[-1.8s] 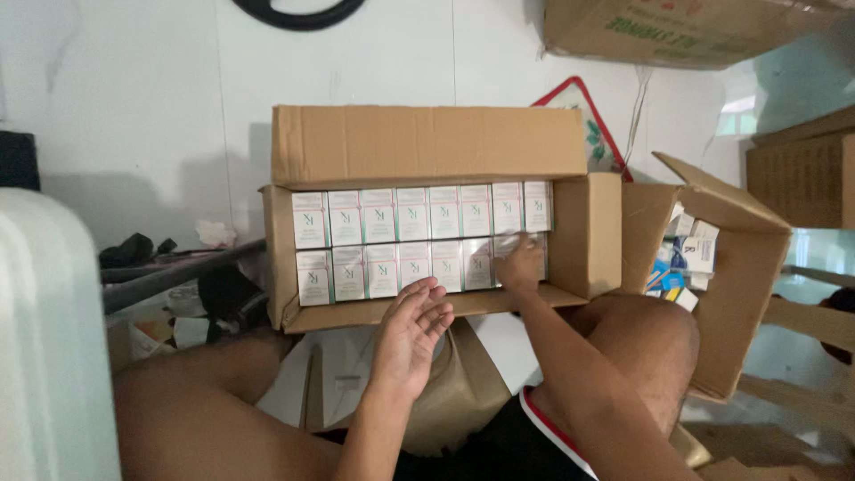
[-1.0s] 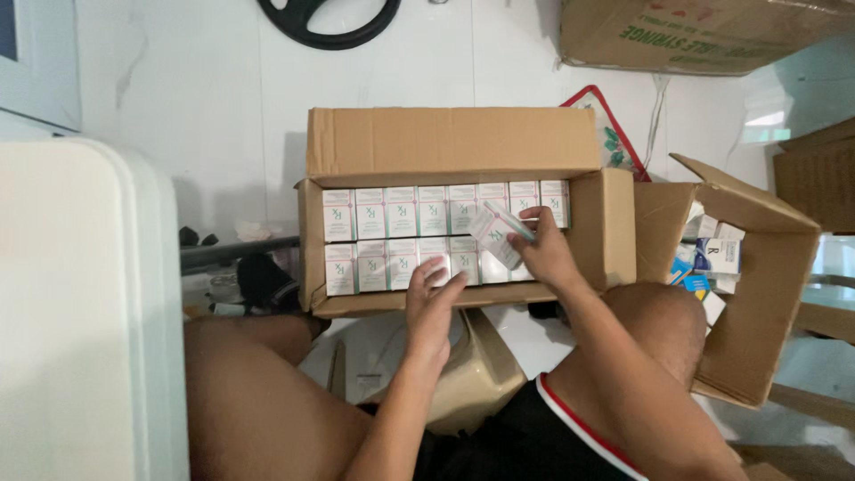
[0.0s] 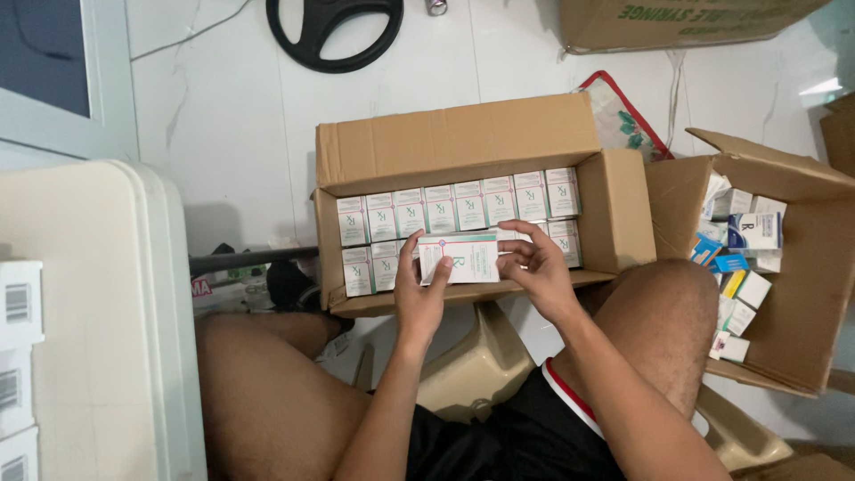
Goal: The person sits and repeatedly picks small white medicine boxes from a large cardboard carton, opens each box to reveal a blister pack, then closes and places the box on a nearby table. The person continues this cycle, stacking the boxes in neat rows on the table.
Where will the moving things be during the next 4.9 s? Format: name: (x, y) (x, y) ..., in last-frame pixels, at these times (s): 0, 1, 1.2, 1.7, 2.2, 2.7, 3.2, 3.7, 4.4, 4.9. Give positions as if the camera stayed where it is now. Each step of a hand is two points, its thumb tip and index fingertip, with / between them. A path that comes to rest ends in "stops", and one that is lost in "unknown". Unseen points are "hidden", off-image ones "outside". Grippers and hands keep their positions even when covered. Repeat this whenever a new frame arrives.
white Rx medicine box: (458, 259) (464, 267) (467, 272) (460, 276) (460, 273) (460, 275) (458, 271) (454, 278) (458, 284) (456, 285)
left hand: (448, 258)/(423, 229) (472, 286)/(445, 242) (491, 306)/(452, 246) (475, 293)/(446, 249) (464, 297)/(444, 248) (448, 297)/(451, 246) (460, 288)/(445, 242) (488, 321)/(449, 249) (483, 313)/(453, 252) (482, 309)/(451, 254)
right hand: (502, 263)/(500, 229) (501, 266)/(498, 229) (499, 267)/(503, 237) (480, 292)/(467, 282) (472, 298)/(467, 284) (472, 296)/(477, 288) (471, 300)/(470, 284) (482, 301)/(475, 278) (493, 277)/(483, 257) (488, 283)/(465, 262)

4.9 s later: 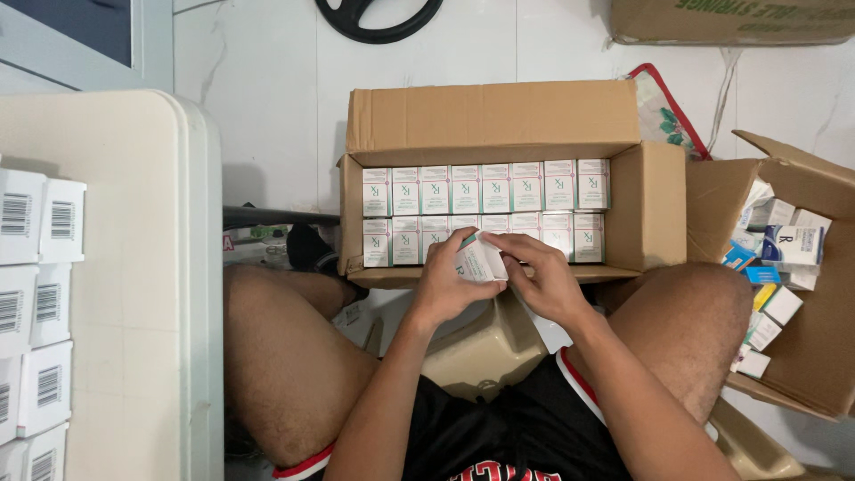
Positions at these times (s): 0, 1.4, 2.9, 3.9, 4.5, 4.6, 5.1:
white Rx medicine box: (477, 259) (472, 258) (470, 262) (467, 257) (462, 252) (461, 253) (454, 262)
left hand: (500, 286)/(474, 230) (491, 284)/(473, 230) (485, 283)/(471, 226) (462, 267)/(461, 223) (482, 268)/(463, 228) (479, 273)/(463, 229) (477, 273)/(449, 229)
right hand: (510, 260)/(489, 237) (492, 271)/(485, 266) (511, 238)/(505, 239) (480, 278)/(487, 260) (503, 251)/(503, 239) (507, 247)/(509, 233) (502, 235)/(506, 215)

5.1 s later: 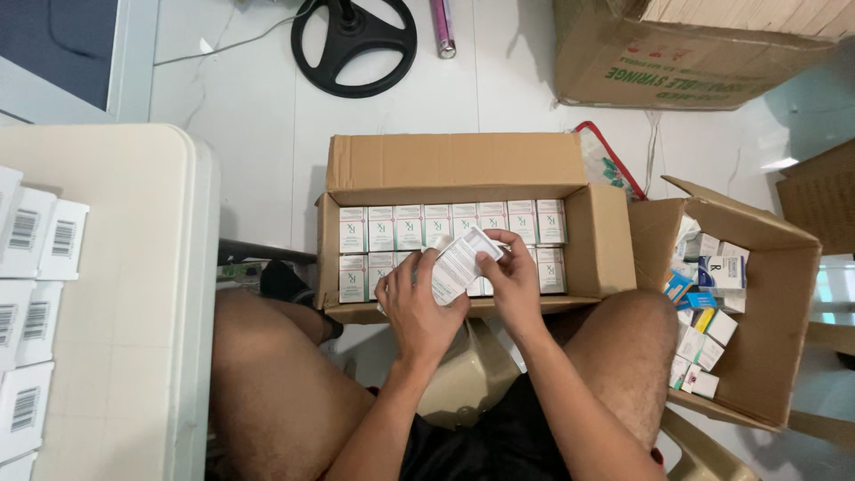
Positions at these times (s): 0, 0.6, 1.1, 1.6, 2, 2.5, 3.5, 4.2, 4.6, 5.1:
white Rx medicine box: (437, 283) (416, 292) (377, 304) (376, 313) (384, 303) (390, 295) (415, 301) (428, 296) (426, 292) (426, 286)
white blister tray with leaflet: (466, 261) (445, 262) (411, 259) (406, 283) (414, 276) (429, 271) (453, 273) (443, 278) hidden hidden
left hand: (459, 293)/(434, 251) (442, 305)/(406, 260) (416, 307)/(365, 265) (421, 312)/(371, 272) (398, 314)/(374, 270) (417, 299)/(390, 262) (451, 312)/(416, 261) (451, 318)/(421, 259) (457, 316)/(419, 258) (434, 301)/(381, 261)
right hand: (481, 258)/(484, 240) (457, 264)/(458, 242) (419, 261)/(417, 221) (418, 285)/(427, 267) (403, 331)/(401, 300) (416, 301)/(442, 274) (466, 272)/(497, 243) (450, 282)/(445, 251) (439, 299)/(440, 284) (447, 316)/(479, 285)

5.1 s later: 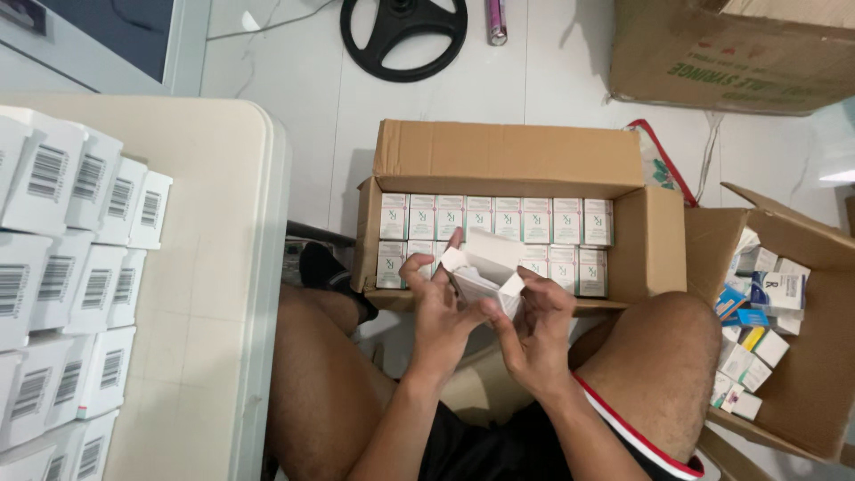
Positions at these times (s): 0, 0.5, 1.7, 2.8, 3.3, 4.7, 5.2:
white Rx medicine box: (482, 282) (494, 320) (404, 330) (94, 359) outside hidden hidden
white Rx medicine box: hidden hidden hidden hidden hidden (524, 261) (506, 259)
left hand: (492, 297)/(436, 254) (493, 296)/(492, 282) (370, 311)/(381, 285) outside outside/(25, 440) (463, 253)/(465, 253) (508, 255)/(491, 230)
right hand: (496, 314)/(532, 286) (518, 303)/(528, 278) (431, 294)/(419, 285) (196, 423)/(158, 397) outside (518, 271)/(532, 265) (514, 283)/(534, 236)

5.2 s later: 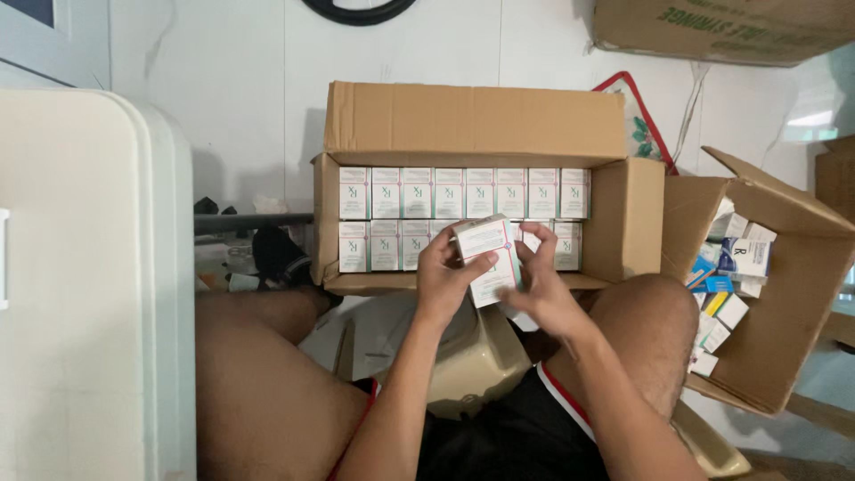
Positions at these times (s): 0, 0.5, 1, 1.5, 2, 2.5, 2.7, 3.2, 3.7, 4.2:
white Rx medicine box: (489, 261) (482, 279) (476, 286) (471, 277) (474, 279) (490, 282) (496, 285) (501, 284) (467, 302) (444, 320)
white blister tray with leaflet: hidden hidden hidden hidden hidden hidden hidden (497, 285) (495, 306) (459, 331)
left hand: (491, 258)/(470, 224) (480, 300)/(431, 247) (484, 315)/(474, 261) (474, 289)/(441, 254) (482, 287)/(438, 241) (497, 288)/(465, 249) (521, 307)/(495, 252) (512, 319)/(486, 250) (461, 325)/(472, 266) (438, 348)/(449, 288)
right hand: (498, 290)/(520, 233) (518, 266)/(529, 236) (512, 289)/(517, 262) (498, 305)/(506, 274) (516, 285)/(502, 265) (526, 292)/(527, 251) (538, 283)/(536, 251) (536, 278)/(552, 261) (507, 314)/(487, 298) (482, 330)/(468, 317)

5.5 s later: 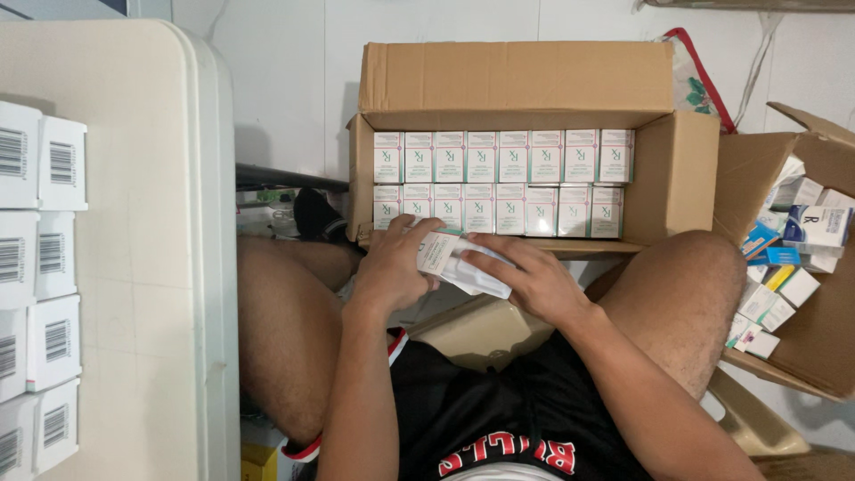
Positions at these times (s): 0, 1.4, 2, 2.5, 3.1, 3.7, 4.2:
white Rx medicine box: (436, 254) (430, 249) (446, 237) (458, 238) (479, 234) (493, 239) (496, 242)
white blister tray with leaflet: (476, 271) (485, 275) (515, 235) (506, 239) hidden hidden hidden
left hand: (433, 289)/(441, 224) (409, 271)/(423, 215) (444, 266)/(433, 209) (464, 261)/(448, 212) (495, 252)/(460, 214) (513, 264)/(492, 206) (508, 257)/(492, 210)
right hand: (502, 282)/(467, 253) (498, 288)/(484, 262) (514, 239)/(517, 224) (504, 242)/(518, 222) (500, 247)/(508, 230) (520, 229)/(516, 217) (517, 239)/(525, 227)

